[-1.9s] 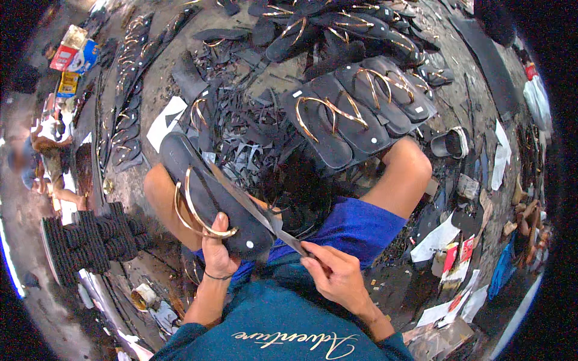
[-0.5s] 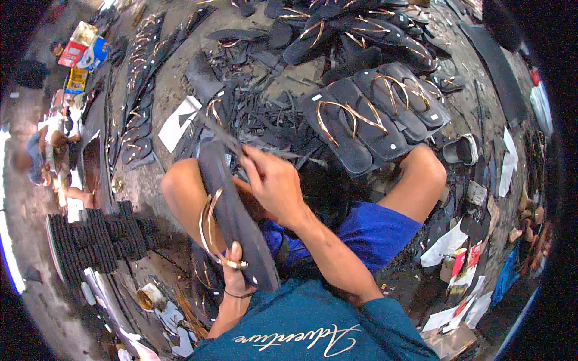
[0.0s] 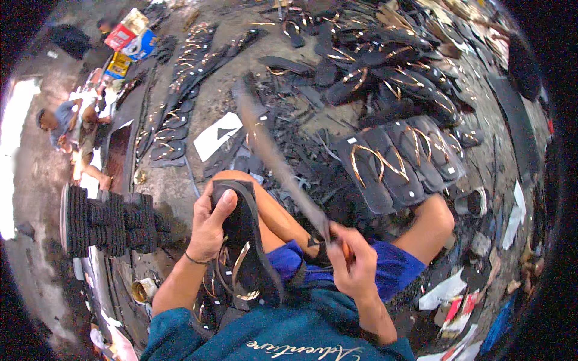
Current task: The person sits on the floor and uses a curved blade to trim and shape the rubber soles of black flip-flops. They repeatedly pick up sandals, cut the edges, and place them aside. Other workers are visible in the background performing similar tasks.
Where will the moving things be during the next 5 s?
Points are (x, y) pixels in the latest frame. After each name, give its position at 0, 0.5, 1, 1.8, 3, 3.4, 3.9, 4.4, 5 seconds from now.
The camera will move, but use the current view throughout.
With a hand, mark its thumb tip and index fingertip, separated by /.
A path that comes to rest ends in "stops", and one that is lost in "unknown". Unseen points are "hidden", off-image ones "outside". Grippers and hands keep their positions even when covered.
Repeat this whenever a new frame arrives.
curved knife with orange handle: (294, 185) (278, 244) (285, 208) (338, 244) (423, 194) (372, 210) (369, 188) (361, 170) (339, 136)
black flip-flop with gold straps: (246, 244) (255, 257) (288, 269) (311, 207) (414, 45) hidden hidden hidden hidden
black flip-flop with gold straps: (368, 176) (368, 176) (368, 176) (368, 176) (368, 172) (352, 147) (354, 158) (363, 167) (314, 178)
black flip-flop with gold straps: (395, 167) (395, 167) (395, 167) (395, 167) (391, 164) (387, 155) (387, 162) (391, 166) (390, 167)
black flip-flop with gold straps: (440, 151) (440, 151) (440, 151) (440, 151) (440, 148) (432, 165) (433, 166) (435, 161) (432, 158)
left hand: (230, 189)/(240, 183) (253, 236)/(258, 230) (292, 259)/(297, 237) (300, 215)/(309, 209) (380, 181)/(374, 180) (355, 145)/(357, 153) (358, 160)/(359, 160) (363, 168)/(367, 169) (307, 192)/(313, 196)
right hand: (324, 248)/(330, 228) (327, 276)/(331, 256) (318, 227)/(316, 209) (363, 287)/(371, 275) (396, 222)/(401, 211) (362, 261)/(370, 249) (363, 217)/(367, 217) (359, 196)/(363, 185) (342, 139)/(340, 141)

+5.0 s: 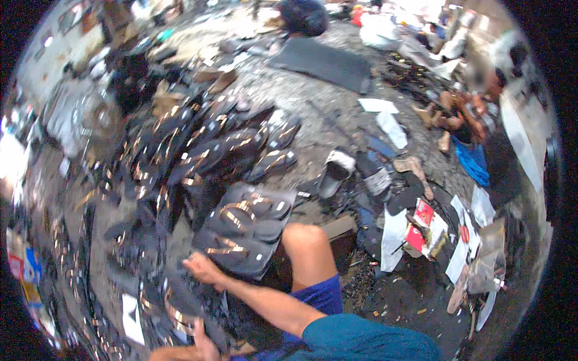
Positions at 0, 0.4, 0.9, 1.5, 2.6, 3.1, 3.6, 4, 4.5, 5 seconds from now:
curved knife with orange handle: (173, 274) (127, 280) (214, 312) outside (199, 338) outside (211, 329) outside outside (178, 334)
black flip-flop with gold straps: (191, 311) (165, 325) (166, 353) outside outside outside outside outside outside outside
left hand: (199, 323)/(209, 318) (189, 327)/(197, 320) (177, 360)/(189, 356) outside outside/(154, 354) outside outside/(143, 357) outside outside outside
right hand: (185, 261)/(188, 262) (162, 312)/(167, 312) (268, 330)/(254, 319) outside/(249, 359) (255, 344)/(242, 335) outside (216, 331)/(203, 321) (301, 359)/(288, 353) outside outside/(226, 360)

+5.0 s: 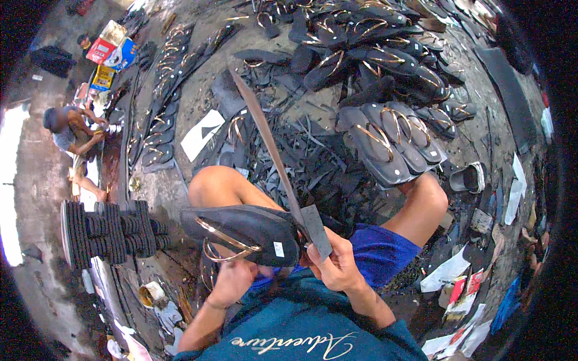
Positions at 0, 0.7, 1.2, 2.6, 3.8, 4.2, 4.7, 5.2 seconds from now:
curved knife with orange handle: (282, 171) (289, 243) (276, 158) (272, 218) (316, 240) (278, 253) (282, 197) (399, 169)
black flip-flop with gold straps: (242, 235) (245, 218) (272, 250) (241, 265) (250, 198) (245, 218) (254, 204) (382, 42)
left hand: (246, 262)/(261, 247) (247, 222)/(257, 215) (270, 277)/(276, 247) (271, 243)/(271, 224) (255, 200)/(273, 198) (257, 242)/(270, 239) (259, 232)/(271, 225) (384, 164)/(387, 163)
right hand: (305, 248)/(297, 233) (317, 277)/(321, 261) (283, 218)/(289, 205) (296, 229)/(276, 209) (343, 280)/(349, 265) (320, 293)/(324, 277) (292, 257)/(295, 241) (375, 207)/(384, 189)

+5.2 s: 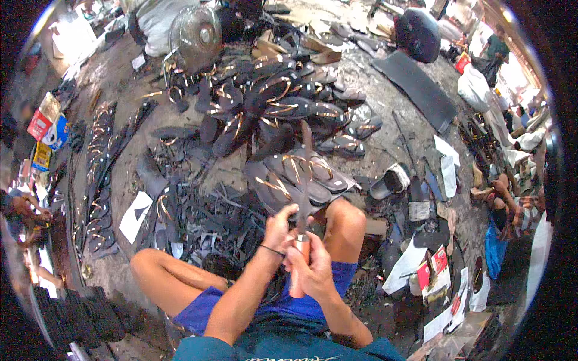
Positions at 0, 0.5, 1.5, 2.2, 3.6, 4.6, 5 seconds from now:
curved knife with orange handle: (303, 208) (291, 241) (266, 187) (225, 198) (349, 244) (222, 304) (193, 259)
black flip-flop with gold straps: (271, 188) (253, 190) (254, 196) (211, 229) (230, 278) (199, 318) (203, 315)
black flip-flop with gold straps: (300, 179) (285, 185) (283, 186) (242, 229) stops
black flip-flop with gold straps: (325, 173) (314, 182) (312, 181) (270, 214) stops
left hand: (294, 206)/(298, 204) (256, 198)/(258, 202) (254, 210)/(257, 209) (227, 272)/(216, 263) (208, 253)/(203, 247) (162, 278)/(164, 269) (176, 280)/(170, 264)
right hand: (291, 247)/(296, 229) (290, 272)/(297, 259) (271, 231)/(278, 235) (220, 201)/(227, 203) (342, 259)/(352, 247) (264, 326)/(259, 312) (221, 278)/(216, 263)

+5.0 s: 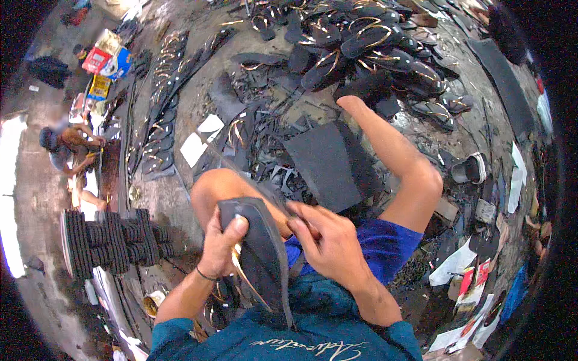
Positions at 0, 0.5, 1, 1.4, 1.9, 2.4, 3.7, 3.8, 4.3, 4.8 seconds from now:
curved knife with orange handle: (266, 192) (295, 272) (270, 270) (406, 144) (335, 233) (282, 216) (252, 196) (246, 180) (258, 138) (273, 241)
black flip-flop with gold straps: (260, 262) (238, 274) (264, 285) (187, 177) (268, 183) (266, 209) (248, 208) (250, 209) (256, 236) (231, 255)
left hand: (239, 215)/(234, 194) (241, 261)/(235, 234) (272, 294)/(265, 268) (156, 191)/(165, 168) (280, 200)/(287, 195) (265, 247)/(274, 234) (246, 250)/(269, 254) (245, 252)/(268, 255) (242, 205)/(249, 195) (224, 223)/(230, 214)
right hand: (296, 221)/(294, 203) (344, 295)/(343, 279) (328, 295)/(325, 275) (394, 214)/(383, 198) (361, 276)/(366, 261) (319, 262)/(322, 248) (287, 226)/(288, 209) (278, 208)/(279, 192) (286, 197)/(287, 182) (313, 264)/(316, 245)

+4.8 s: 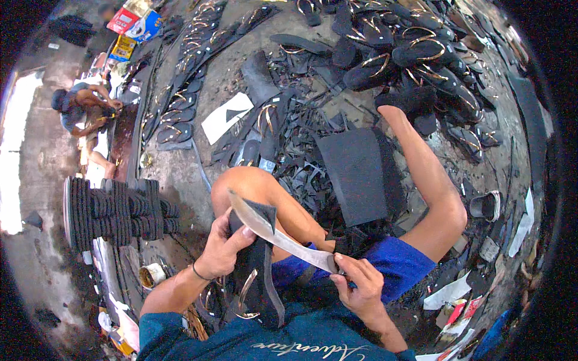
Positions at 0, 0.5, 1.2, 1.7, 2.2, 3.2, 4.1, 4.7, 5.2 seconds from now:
curved knife with orange handle: (294, 246) (290, 238) (320, 173) (319, 259) (302, 224) (437, 181) (407, 212) (402, 158) (398, 144)
black flip-flop with gold straps: (256, 266) (270, 273) (267, 217) (263, 212) (270, 233) (449, 46) stops
black flip-flop with gold straps: (350, 179) (350, 179) (350, 179) (350, 179) (350, 179) (380, 166) (379, 148) (376, 155) (383, 164)
black flip-flop with gold straps: (381, 171) (381, 171) (381, 171) (381, 171) (381, 171) (400, 171) (411, 158) (409, 162) (416, 166)
left hand: (249, 226)/(256, 214) (288, 258)/(293, 239) (289, 247)/(309, 224) (278, 227)/(298, 219) (284, 253)/(295, 249) (373, 205)/(355, 177) (392, 149)/(392, 160) (393, 162)/(393, 168) (396, 167)/(398, 172)
right hand: (330, 276)/(337, 259) (346, 266)/(347, 243) (355, 242)/(350, 204) (353, 301)/(365, 286) (327, 266)/(332, 254) (412, 202)/(413, 194) (382, 264)/(389, 256) (384, 216)/(386, 219) (374, 192)/(384, 180)

